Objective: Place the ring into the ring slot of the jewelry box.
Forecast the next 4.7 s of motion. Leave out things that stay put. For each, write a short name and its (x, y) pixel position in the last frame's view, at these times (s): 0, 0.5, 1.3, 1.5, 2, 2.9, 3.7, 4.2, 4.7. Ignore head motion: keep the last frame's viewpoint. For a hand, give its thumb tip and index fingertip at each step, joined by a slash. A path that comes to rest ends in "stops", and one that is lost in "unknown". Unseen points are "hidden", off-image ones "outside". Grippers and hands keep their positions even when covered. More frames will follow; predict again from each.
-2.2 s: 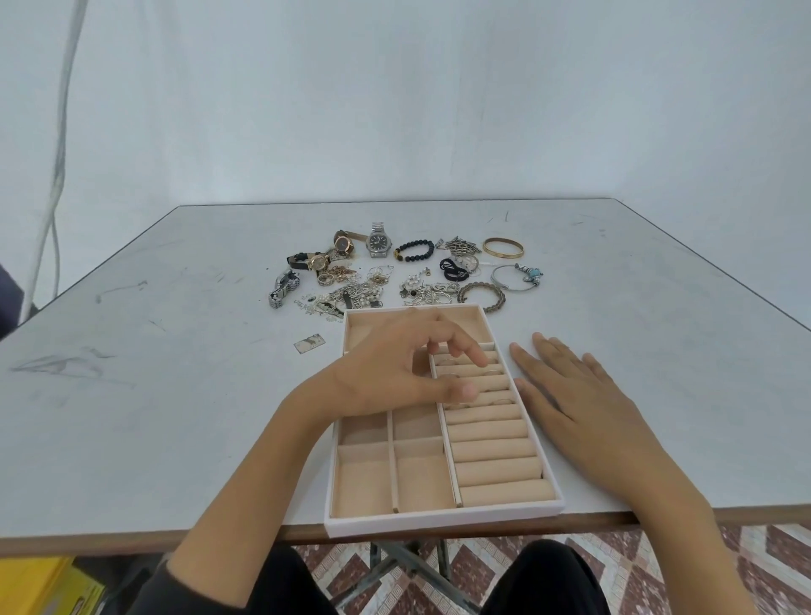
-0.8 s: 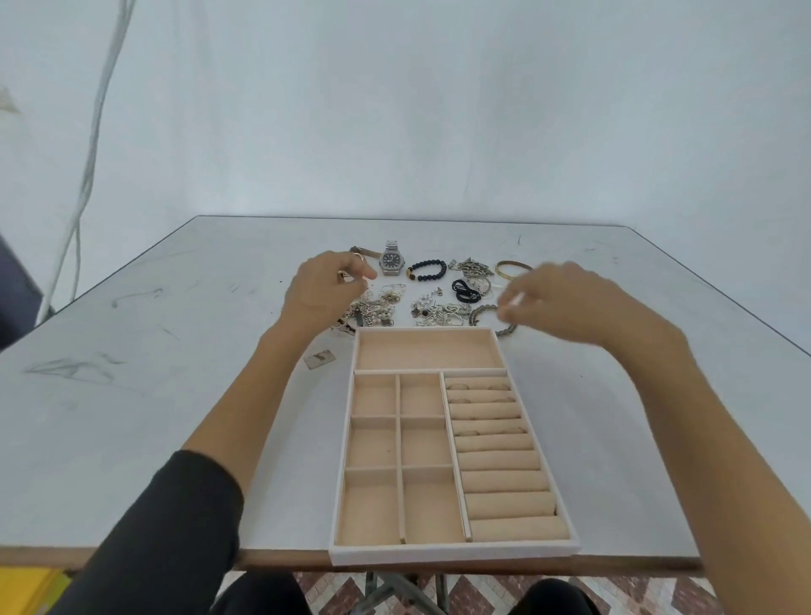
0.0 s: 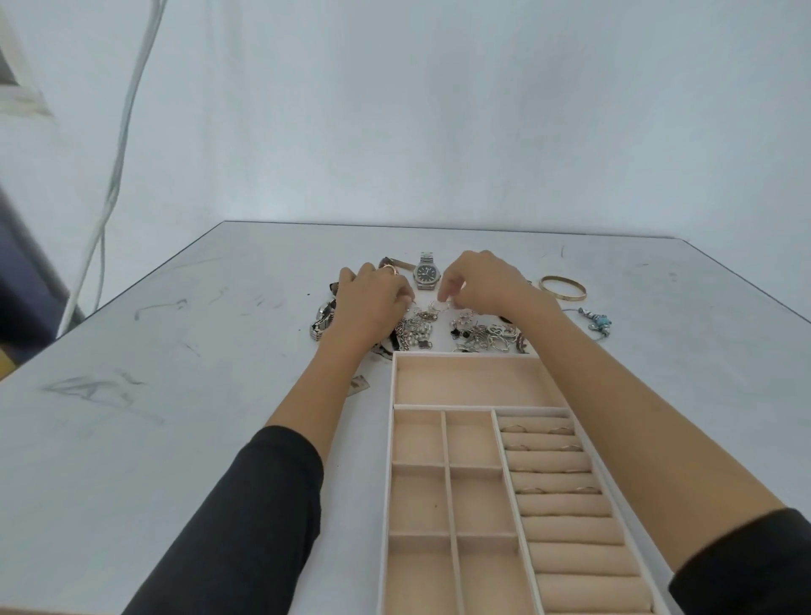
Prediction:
thin small ring: hidden hidden (434, 310) (445, 308) (456, 287) (460, 264) (482, 273) (522, 359) (594, 488)
thin small ring: hidden hidden hidden hidden hidden (416, 312) (449, 262) (504, 366) (499, 396)
left hand: (405, 288)/(410, 294) (402, 293)/(406, 295) (401, 298)/(411, 297) (402, 299)/(410, 299) (415, 291)/(402, 297) (409, 304)/(401, 311) (457, 257)/(441, 258) (515, 366)/(496, 359) (503, 398)/(489, 395)
right hand: (461, 299)/(440, 301) (425, 319)/(425, 310) (438, 322)/(437, 307) (444, 320)/(446, 300) (457, 289)/(463, 274) (461, 263)/(467, 260) (482, 273)/(488, 271) (521, 363)/(527, 351) (592, 485)/(604, 488)

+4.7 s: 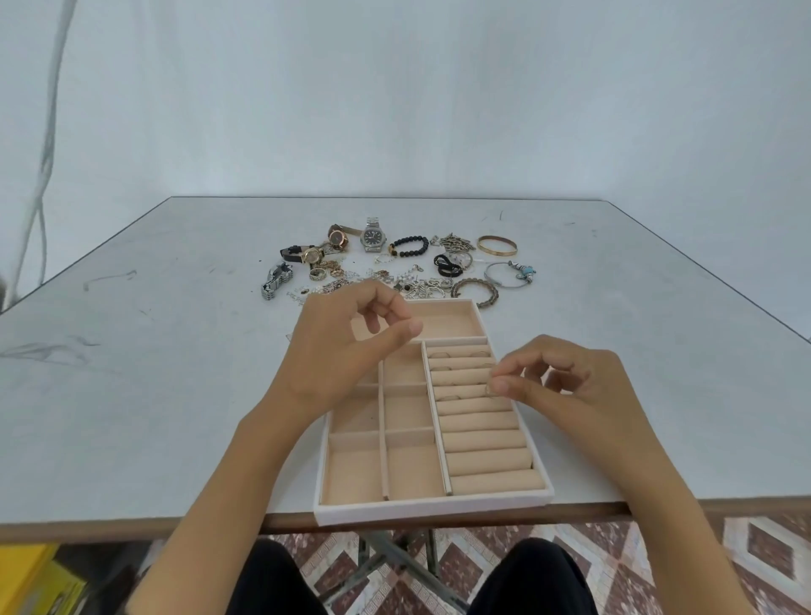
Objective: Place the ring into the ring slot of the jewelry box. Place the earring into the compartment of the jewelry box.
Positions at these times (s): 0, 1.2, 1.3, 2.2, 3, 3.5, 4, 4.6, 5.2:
thin small ring: (417, 321) (412, 322) (413, 322) (462, 404) (460, 414) stops
left hand: (422, 323)/(409, 319) (414, 324)/(404, 320) (416, 325)/(406, 321) (476, 408)/(462, 399) (472, 414)/(472, 413) (469, 415)/(470, 412) (464, 410)/(475, 387) (360, 288)/(366, 283) (378, 266)/(371, 266)
right hand: (491, 383)/(497, 382) (488, 398)/(494, 388) (494, 389)/(497, 379) (530, 389)/(503, 334) (529, 388)/(504, 335) (528, 389)/(504, 335) (527, 388)/(503, 335) (528, 384)/(501, 333) (527, 380)/(497, 333)

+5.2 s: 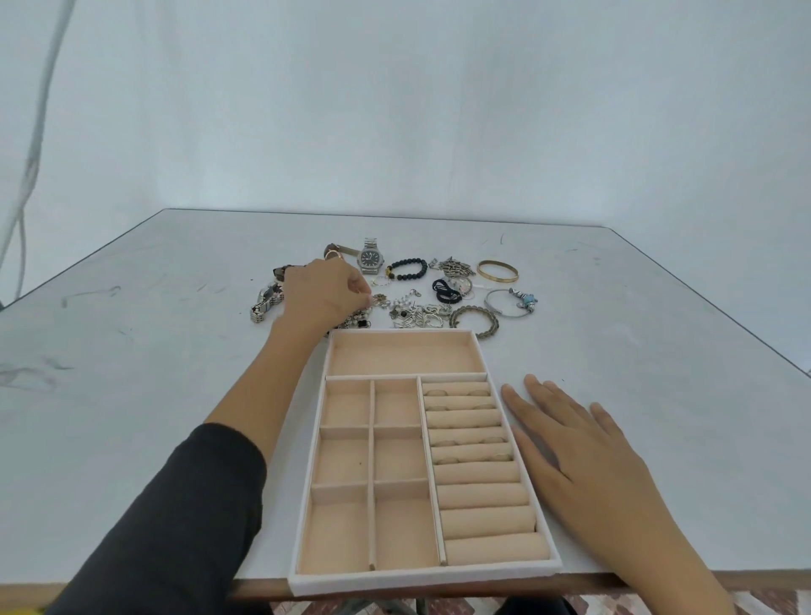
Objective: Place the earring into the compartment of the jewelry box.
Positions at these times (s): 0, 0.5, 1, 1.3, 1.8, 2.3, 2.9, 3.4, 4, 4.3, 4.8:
silver dangling earring with blue stone: hidden (370, 295) (364, 283) (362, 264) (340, 219) (344, 229) (339, 217) (348, 240) (339, 309) (347, 355) (348, 365)
gold ornate earring: (380, 301) (380, 301) (380, 301) (380, 301) (359, 300) (371, 292) (367, 239) (385, 327) (401, 401) (400, 403) (399, 411)
left hand: (374, 290)/(367, 290) (370, 284)/(369, 285) (349, 252)/(360, 248) (345, 248)/(360, 235) (320, 206)/(333, 190) (327, 214)/(341, 199) (323, 195)/(321, 173) (331, 210)/(329, 179) (326, 278)/(347, 244) (327, 323)/(353, 286) (329, 334)/(360, 301)
right hand: (532, 429)/(498, 370) (459, 310)/(453, 305) (381, 289)/(371, 283) (370, 300)/(361, 284) (367, 296)/(356, 287) (379, 286)/(374, 288) (380, 235)/(383, 233) (379, 307)/(369, 298) (392, 386)/(385, 381) (385, 394)/(378, 390) (386, 406)/(381, 400)

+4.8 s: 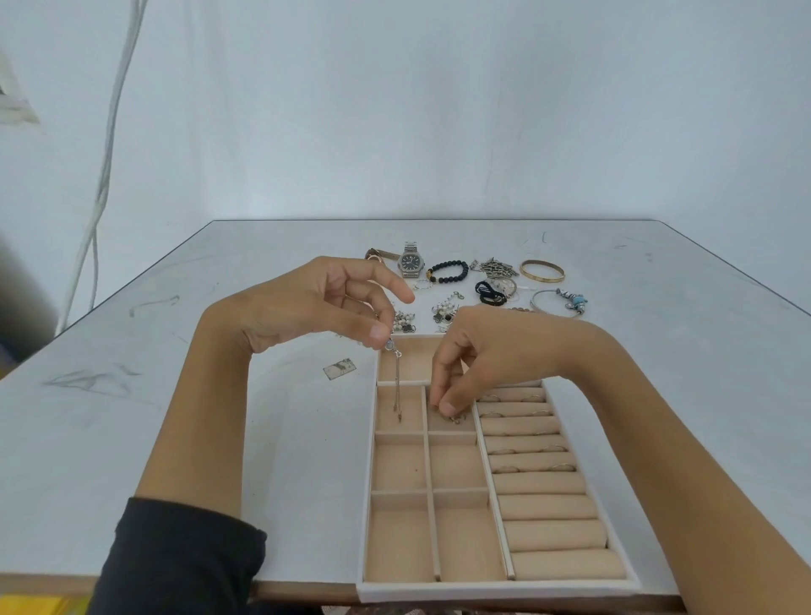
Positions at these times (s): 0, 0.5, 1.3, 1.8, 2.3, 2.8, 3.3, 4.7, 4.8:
silver dangling earring with blue stone: (397, 370) (396, 378) (400, 420) stops
left hand: (381, 340)/(410, 306) (386, 356)/(412, 318) (411, 412)/(430, 379) (411, 424)/(438, 384) (414, 414)/(439, 364) (381, 307)/(382, 295) (374, 322)/(373, 310) (321, 263)/(324, 271) (319, 259)/(321, 267)
right hand: (439, 412)/(433, 405) (442, 401)/(446, 396) (448, 352)/(448, 353) (449, 355)/(448, 353) (444, 405)/(446, 396) (467, 309)/(467, 311) (524, 344)/(521, 340) (479, 306)/(473, 305) (439, 301)/(434, 301)

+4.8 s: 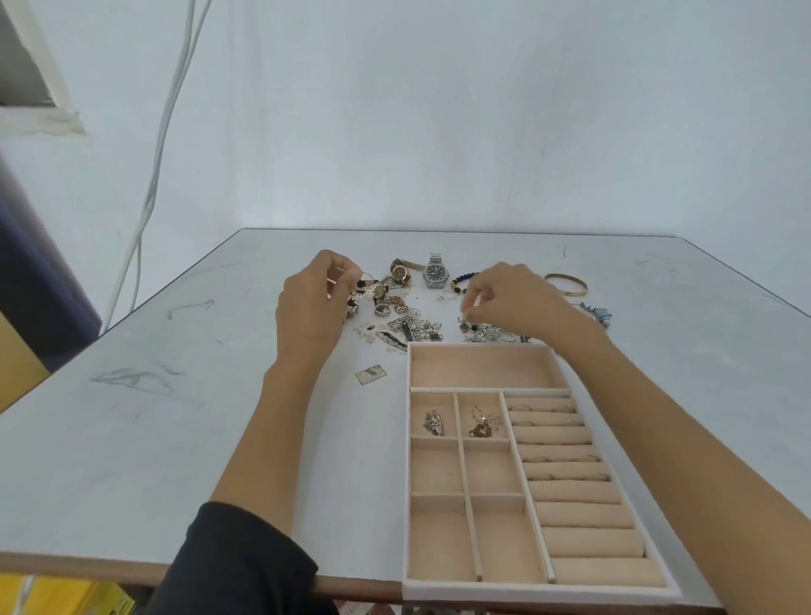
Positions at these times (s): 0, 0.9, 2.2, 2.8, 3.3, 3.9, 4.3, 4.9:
thin beaded hoop earring: (364, 283) (364, 277) (378, 295) (381, 299) (382, 298) (436, 441) (432, 471) (433, 475)
thick gold ring: (381, 309) (397, 306) (487, 470) stops
left hand: (354, 268)/(355, 276) (354, 262)/(354, 268) (374, 282)/(372, 291) (377, 285)/(375, 293) (382, 286)/(379, 295) (453, 421)/(453, 423) (458, 461)/(459, 450) (442, 442)/(454, 416)
right hand: (468, 312)/(463, 312) (407, 301)/(406, 303) (475, 483)/(469, 463) (471, 479)/(472, 461) (588, 400)/(560, 360) (599, 429)/(577, 381) (603, 426)/(576, 381) (598, 421)/(578, 381)

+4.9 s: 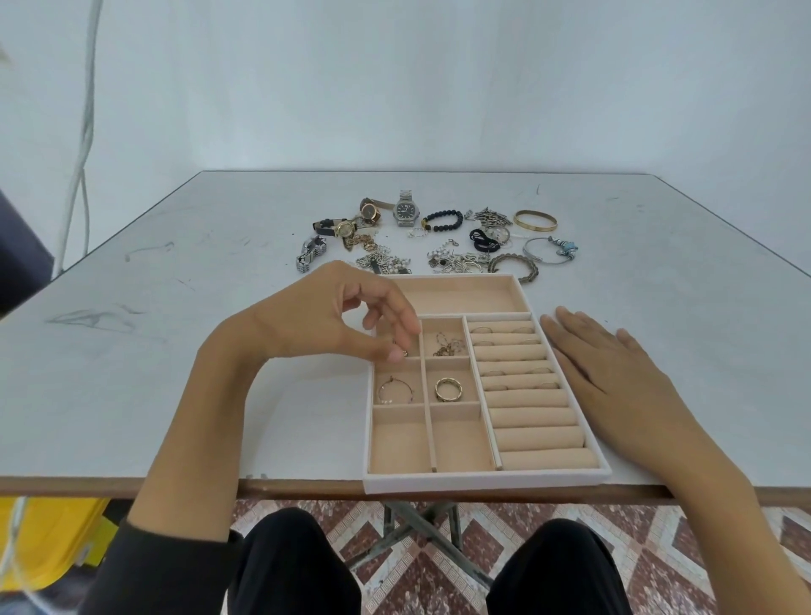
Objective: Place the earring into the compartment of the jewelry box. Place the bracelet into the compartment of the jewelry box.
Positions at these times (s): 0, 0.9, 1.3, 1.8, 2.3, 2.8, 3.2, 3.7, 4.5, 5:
thin hoop earring with pale beads: (414, 235) (414, 235) (414, 235) (414, 235) (414, 235) (414, 235) (416, 222) (429, 227) (449, 409) (450, 435)
silver chain bracelet with black bar: (381, 262) (381, 262) (381, 262) (381, 262) (378, 265) (357, 215) (336, 192) (314, 177) (323, 179) (331, 187)
left hand: (404, 361)/(416, 336) (407, 367)/(405, 357) (408, 322)/(407, 316) (362, 243)/(365, 245) (363, 255)/(365, 257) (342, 201)/(346, 206) (321, 176)/(325, 185) (293, 167)/(305, 177) (317, 168)/(321, 175) (325, 178)/(328, 181)
right hand: (554, 339)/(539, 305) (559, 349)/(538, 308) (553, 342)/(538, 307) (560, 345)/(533, 308) (516, 258)/(510, 259) (427, 232)/(420, 226) (429, 219)/(427, 228) (433, 220)/(431, 231) (459, 399)/(461, 401) (445, 453)/(456, 460)

